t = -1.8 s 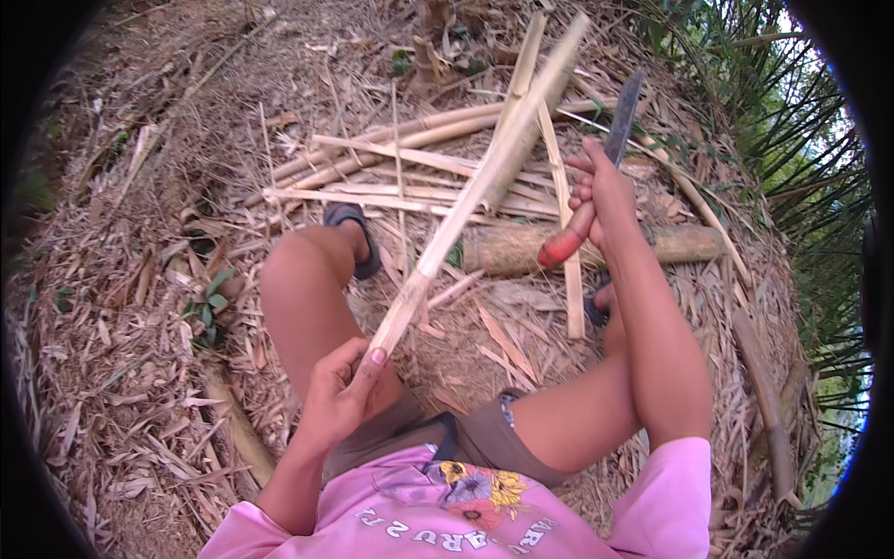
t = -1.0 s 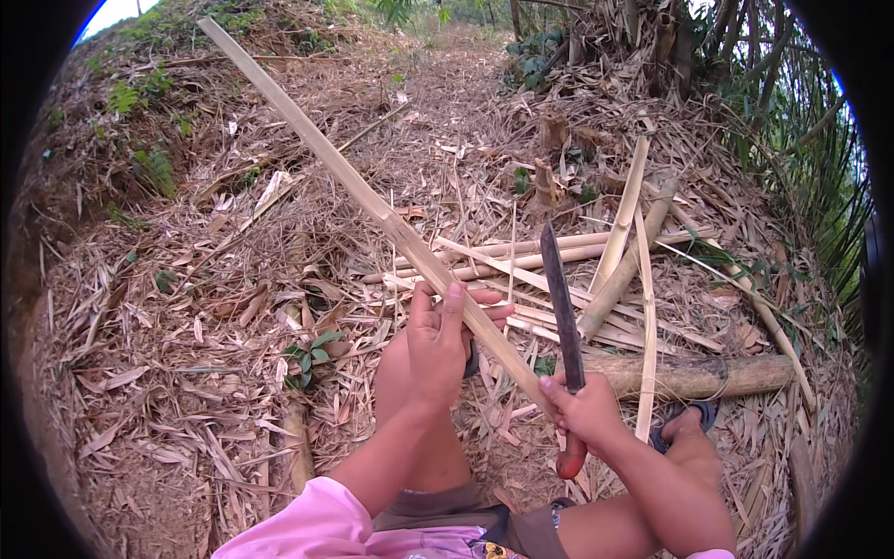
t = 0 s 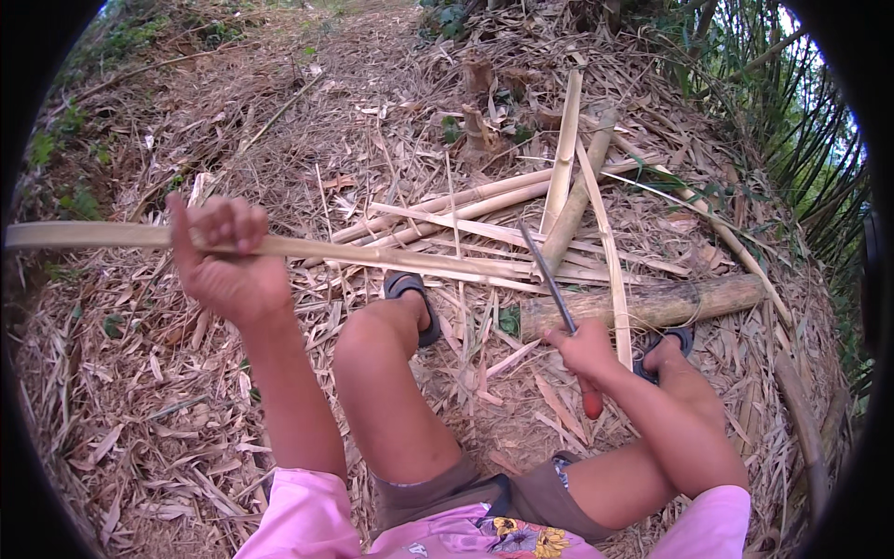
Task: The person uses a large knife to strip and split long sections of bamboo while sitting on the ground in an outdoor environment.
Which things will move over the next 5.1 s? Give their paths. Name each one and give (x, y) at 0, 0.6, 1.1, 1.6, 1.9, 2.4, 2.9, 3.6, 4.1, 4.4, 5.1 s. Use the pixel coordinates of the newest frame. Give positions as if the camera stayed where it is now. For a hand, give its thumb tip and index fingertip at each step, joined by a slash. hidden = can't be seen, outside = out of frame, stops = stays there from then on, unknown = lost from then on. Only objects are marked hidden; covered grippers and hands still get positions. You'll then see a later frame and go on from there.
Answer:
large knife with red-tipped handle: (562, 307) (533, 307) (428, 366) (445, 339) (452, 341) (459, 338) (426, 391) (382, 440) (412, 426) (393, 449) (432, 407)
narrow bamboo strip: (328, 252) (397, 206) (411, 337) (409, 352) (413, 355) (417, 351) (409, 357) (428, 389) (424, 412) (427, 410) (426, 404)
left hand: (170, 198)/(205, 246) (278, 169)/(326, 210) (300, 345)/(351, 380) (311, 366)/(355, 398) (310, 370)/(359, 397) (323, 366)/(367, 397) (219, 384)/(276, 440) (231, 438)/(306, 480) (252, 504)/(344, 517) (263, 500)/(348, 509) (262, 481)/(339, 503)
right hand: (547, 334)/(557, 344) (530, 331)/(538, 348) (444, 387)/(456, 388) (451, 368)/(462, 380) (456, 363)/(470, 377) (462, 363)/(474, 369) (436, 411)/(453, 415) (410, 456)/(419, 444) (426, 450)/(439, 449) (420, 470)/(436, 464) (440, 430)/(450, 437)

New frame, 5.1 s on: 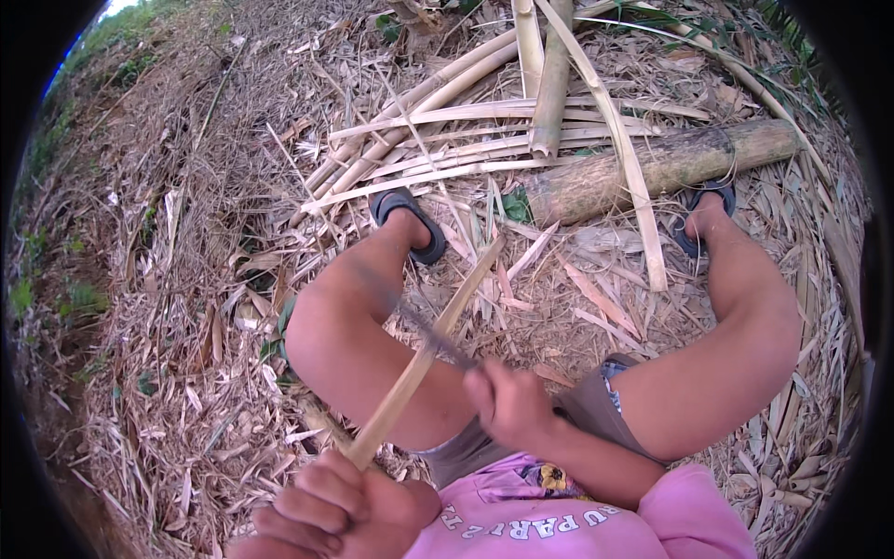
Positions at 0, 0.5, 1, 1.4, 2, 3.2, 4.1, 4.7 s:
large knife with red-tipped handle: (447, 347) (431, 355) (431, 351) (432, 359) (548, 249) (518, 283) (582, 241) (745, 200)
narrow bamboo strip: (402, 387) (376, 382) (373, 374) (375, 378) (240, 252) (335, 162) (506, 109) (447, 153)
left hand: (228, 544)/(318, 542) (206, 505)/(293, 517) (214, 476)/(304, 492) (218, 485)/(301, 494) (78, 176)/(89, 221) (248, 78)/(271, 65) (520, 155)/(529, 178) (451, 153)/(471, 152)
right hand: (460, 375)/(479, 375) (451, 380)/(466, 372) (454, 372)/(465, 375) (451, 382)/(460, 378) (512, 296)/(540, 264) (496, 317)/(505, 314) (544, 271)/(552, 254) (710, 248)/(692, 234)

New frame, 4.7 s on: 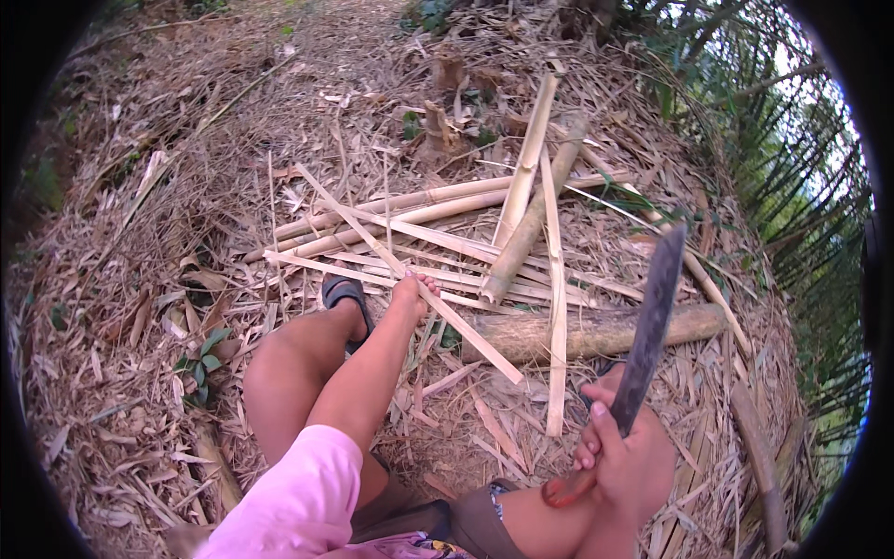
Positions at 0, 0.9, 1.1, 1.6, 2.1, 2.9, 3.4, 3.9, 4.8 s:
large knife with red-tipped handle: (637, 375) (606, 385) (612, 393) (609, 401) (580, 390) (630, 282) (600, 216) (580, 252) (502, 322)
wide bamboo strip: (557, 279) (557, 279) (557, 279) (556, 288) (538, 267) (599, 134) (558, 102) (543, 154) (380, 259)
left hand: (405, 269)/(423, 276) (489, 298)/(482, 305) (565, 376)/(538, 374) (551, 386)/(554, 391) (492, 401)/(496, 403) (510, 410)/(525, 416) (461, 414)/(459, 398) (427, 320)/(413, 293) (280, 182)/(274, 171)
right hand: (598, 406)/(587, 394) (574, 399)/(566, 392) (582, 403)/(572, 393) (581, 408)/(569, 395) (546, 400)/(542, 395) (566, 310)/(591, 304) (539, 257)/(561, 259) (535, 294)/(554, 296) (505, 369)/(518, 354)

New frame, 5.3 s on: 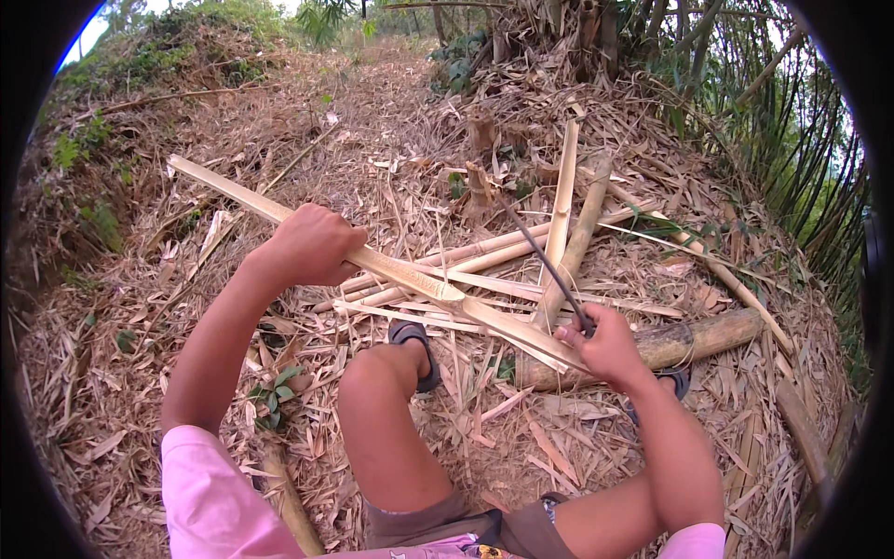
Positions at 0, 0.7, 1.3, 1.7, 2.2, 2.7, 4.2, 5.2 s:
large knife with red-tipped handle: (570, 296) (591, 277) (504, 369) (494, 383) (500, 381) (520, 362) (520, 377) (535, 368)
wide bamboo strip: (454, 299) (501, 303) (548, 305) (539, 311) (535, 325) (523, 341) (536, 361) (541, 360)
left hand: (351, 262)/(339, 252) (431, 341)/(402, 360) (467, 366)/(486, 389) (470, 385)/(487, 399) (488, 404)/(490, 405) (494, 419)/(485, 422) (508, 461)/(500, 441) (508, 411)/(505, 432)
right hand: (564, 332)/(576, 332) (588, 320)/(592, 314) (531, 401)/(541, 382) (496, 408)/(529, 387) (500, 399)/(535, 392) (523, 377)/(556, 373) (531, 399)/(562, 389) (542, 388)/(568, 386)

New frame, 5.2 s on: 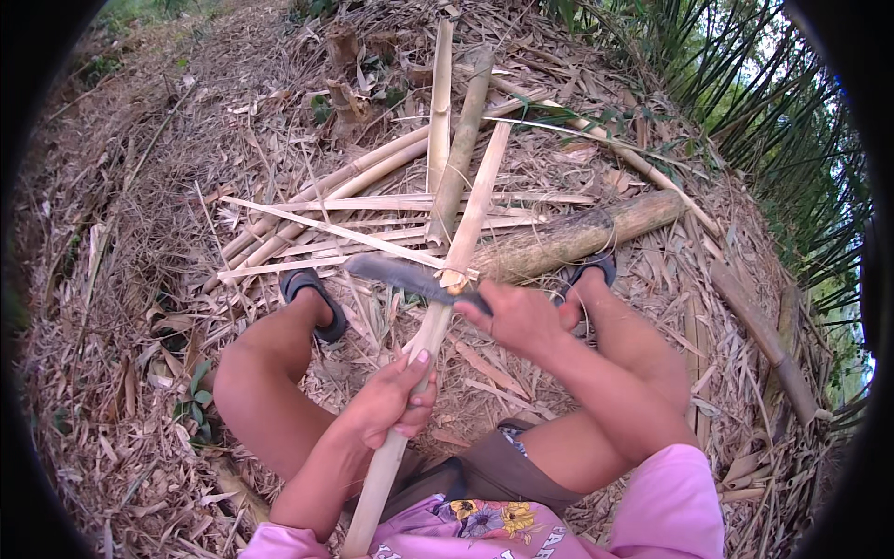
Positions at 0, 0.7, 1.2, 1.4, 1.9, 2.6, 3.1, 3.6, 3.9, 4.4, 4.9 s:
large knife with red-tipped handle: (447, 289) (450, 308) (453, 303) (440, 347) (439, 339) (453, 308) (460, 303) (441, 325) (482, 284) (479, 288) (458, 303)
wide bamboo strip: (451, 282) (437, 287) (449, 306) (448, 301) (442, 296) (438, 288) (443, 298) (439, 302) (436, 309) (446, 316) (431, 330)
left hand: (429, 352)/(434, 376) (423, 365)/(425, 380) (434, 384)/(432, 399) (432, 382)/(431, 397) (424, 385)/(430, 392) (408, 371)/(422, 392) (415, 376)/(424, 394) (410, 388)/(425, 402) (404, 397)/(426, 407) (421, 403)/(437, 411) (428, 328)/(443, 350)
right hand: (461, 312)/(491, 302) (467, 324)/(493, 318) (459, 338)/(488, 327) (458, 356)/(483, 342) (455, 345)/(487, 336) (456, 334)/(493, 319) (465, 327)/(502, 311) (454, 340)/(485, 334) (474, 310)/(485, 320) (456, 339)/(463, 331) (444, 350)/(451, 339)

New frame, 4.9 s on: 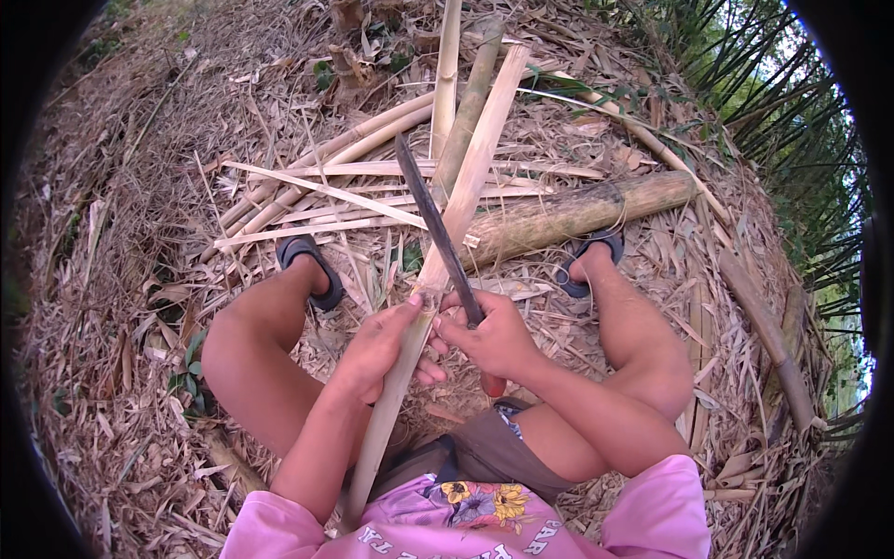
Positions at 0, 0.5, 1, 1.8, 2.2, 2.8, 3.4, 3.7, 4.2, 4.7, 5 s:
large knife with red-tipped handle: (455, 273) (429, 313) (421, 323) (485, 235) (435, 322) (464, 268) (442, 306) (468, 226) (462, 264) (482, 240) (487, 238)
wide bamboo strip: (425, 300) (421, 310) (428, 323) (402, 355) (404, 353) (402, 359) (406, 368) (399, 365) (404, 367) (406, 374) (417, 355)
left hand: (421, 298)/(437, 321) (421, 308)/(435, 314) (422, 329)/(433, 342) (402, 357)/(415, 370) (407, 358)/(419, 364) (405, 363)/(416, 369) (411, 370)/(421, 376) (403, 368)/(415, 376) (410, 369)/(419, 376) (413, 370)/(422, 378) (421, 355)/(432, 363)
right hand: (438, 322)/(446, 310) (436, 336)/(468, 305) (427, 346)/(472, 319) (482, 265)/(516, 268) (444, 345)/(489, 322) (466, 312)/(497, 289) (470, 293)/(508, 279) (497, 245)/(502, 249) (489, 271)/(504, 280) (504, 254)/(520, 270) (501, 260)/(518, 261)

